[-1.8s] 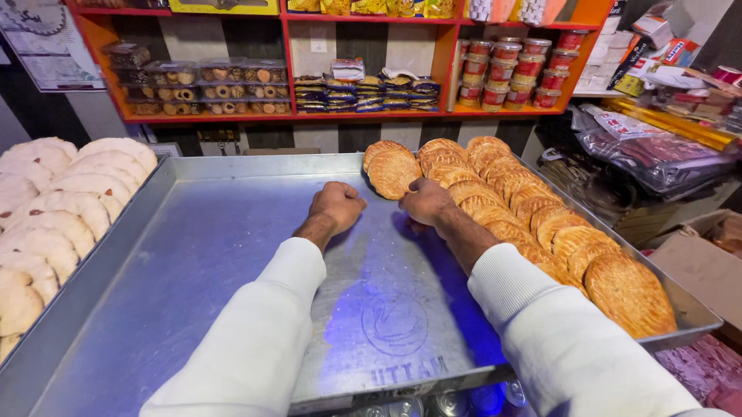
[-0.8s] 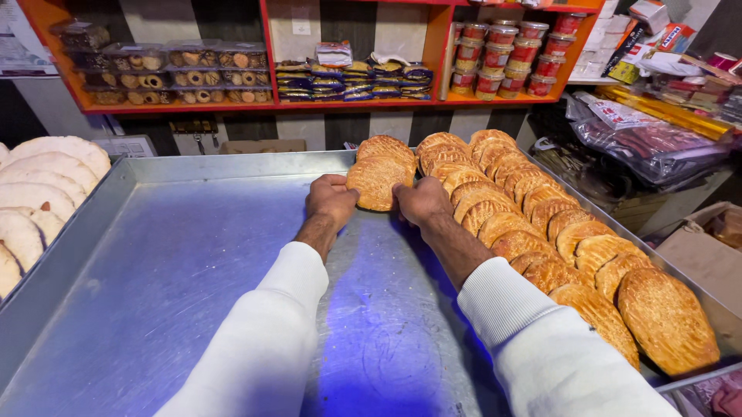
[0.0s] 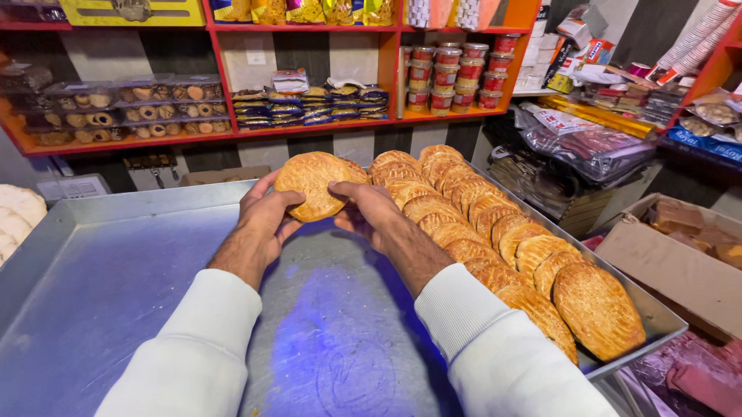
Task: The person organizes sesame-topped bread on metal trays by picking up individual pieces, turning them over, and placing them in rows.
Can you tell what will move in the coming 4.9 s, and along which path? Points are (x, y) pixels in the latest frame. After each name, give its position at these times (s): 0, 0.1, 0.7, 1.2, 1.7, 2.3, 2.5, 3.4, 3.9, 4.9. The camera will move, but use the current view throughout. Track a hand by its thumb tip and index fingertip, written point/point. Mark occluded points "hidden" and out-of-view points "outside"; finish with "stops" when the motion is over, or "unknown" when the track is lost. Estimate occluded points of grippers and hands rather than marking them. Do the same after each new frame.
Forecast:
round sesame-topped bread: (314, 185) (312, 189) (309, 198) (313, 194) (320, 186) (335, 167) (338, 169) (519, 383) outside hidden
left hand: (304, 194)/(281, 172) (301, 194)/(283, 172) (299, 191)/(284, 179) (300, 189)/(286, 179) (308, 180)/(292, 171) (321, 157)/(303, 143) (319, 151)/(301, 138) (409, 287)/(365, 244) outside/(481, 373) outside
right hand: (331, 185)/(336, 196) (331, 181)/(338, 192) (326, 190)/(330, 188) (332, 179)/(336, 177) (337, 173)/(341, 168) (356, 153)/(359, 146) (366, 158)/(369, 151) (496, 309)/(485, 267) outside/(604, 372) outside

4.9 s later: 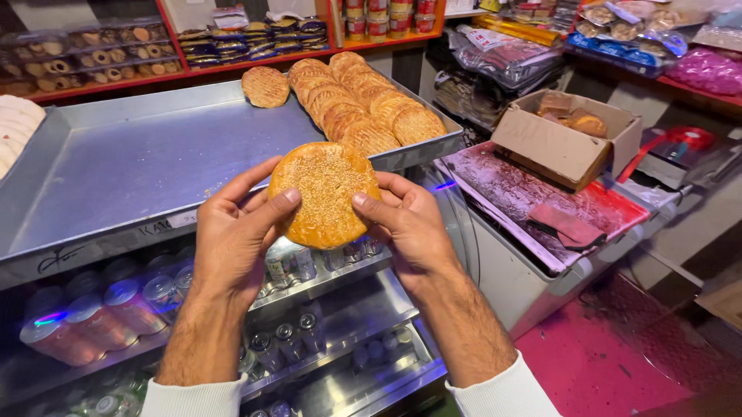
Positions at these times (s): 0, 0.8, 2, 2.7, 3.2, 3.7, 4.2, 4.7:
round sesame-topped bread: (323, 195) (309, 249) hidden hidden hidden hidden hidden hidden
left hand: (302, 193)/(281, 161) (277, 262)/(272, 205) unknown
right hand: (351, 199)/(359, 179) (336, 264)/(364, 232) unknown

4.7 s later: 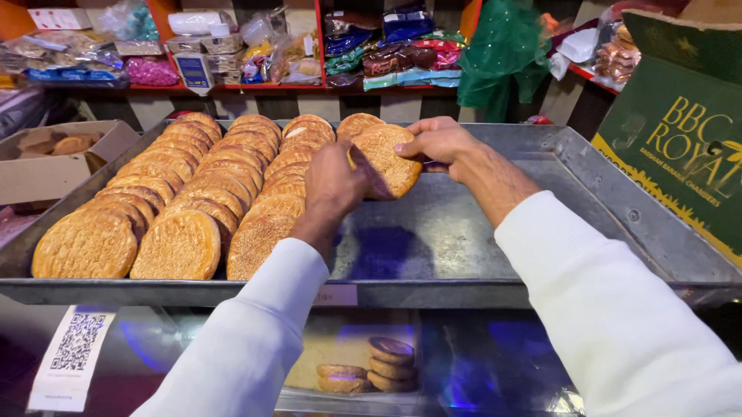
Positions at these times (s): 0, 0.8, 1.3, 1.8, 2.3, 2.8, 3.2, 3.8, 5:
round sesame-topped bread: (384, 161) (364, 166) stops
left hand: (358, 157)/(355, 156) (376, 207)/(373, 201) (374, 214)/(372, 209) (376, 215)/(376, 201) (386, 217)/(377, 189) (383, 213)/(378, 189) (389, 213)/(380, 192) (401, 217)/(381, 190) (389, 187)/(392, 180)
right hand: (395, 150)/(398, 138) (371, 160)/(377, 141) (376, 165)/(385, 142) (371, 164)/(387, 146) (400, 110)/(397, 134) (390, 107)/(393, 132) (379, 98)/(385, 123) (392, 125)/(396, 143) (434, 167)/(430, 174)

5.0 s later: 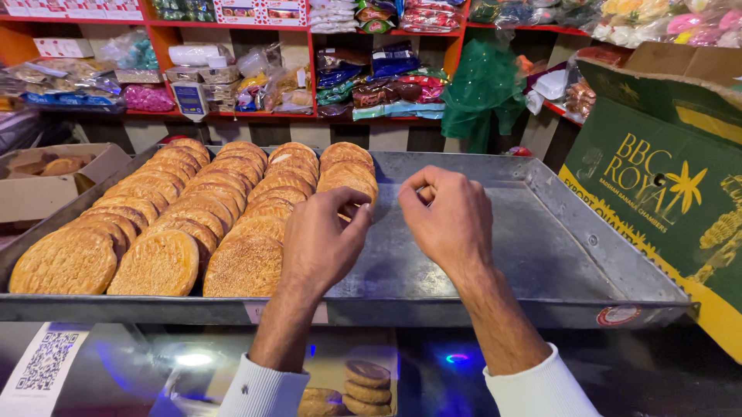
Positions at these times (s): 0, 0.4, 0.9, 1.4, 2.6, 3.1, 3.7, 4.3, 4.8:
left hand: (367, 210)/(371, 204) (356, 212)/(350, 235) (347, 247)/(336, 250) (242, 280)/(241, 285) outside unknown
right hand: (408, 192)/(405, 199) (416, 202)/(419, 223) (403, 227)/(411, 226) (324, 258)/(323, 266) outside outside outside outside outside

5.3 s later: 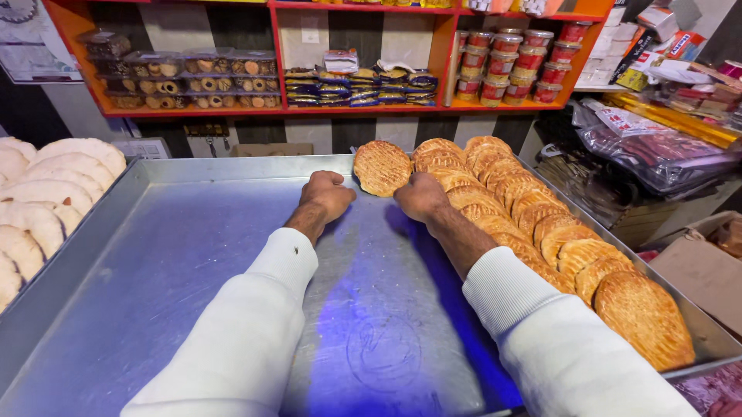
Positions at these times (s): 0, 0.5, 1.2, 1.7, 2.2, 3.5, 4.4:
round ridged sesame-topped bread: (381, 168) (381, 166) (369, 164) (379, 157) (383, 148) (474, 232) hidden
left hand: (352, 195)/(341, 181) (362, 183)/(349, 171) (350, 176)/(347, 165) (352, 143)/(357, 131) (369, 151)/(348, 129) (422, 168)/(398, 130) outside
right hand: (395, 194)/(405, 184) (390, 186)/(399, 182) (388, 178)/(408, 170) (395, 148)/(397, 156) (401, 144)/(411, 148) (492, 211)/(489, 191) outside

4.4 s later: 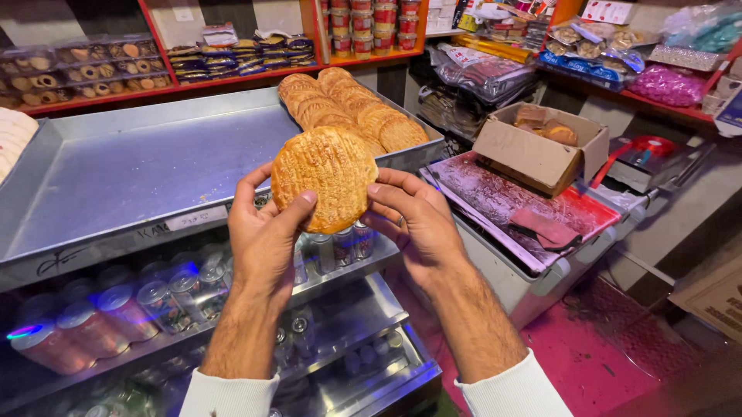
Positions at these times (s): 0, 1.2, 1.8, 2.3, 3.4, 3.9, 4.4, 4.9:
round ridged sesame-topped bread: (325, 180) (330, 279) (403, 368) outside hidden hidden hidden hidden
left hand: (314, 194)/(277, 163) (296, 286)/(289, 234) (357, 364)/(360, 288) (441, 416)/(446, 343) unknown
right hand: (365, 189)/(369, 176) (365, 286)/(388, 256) (447, 409)/(488, 361) outside unknown

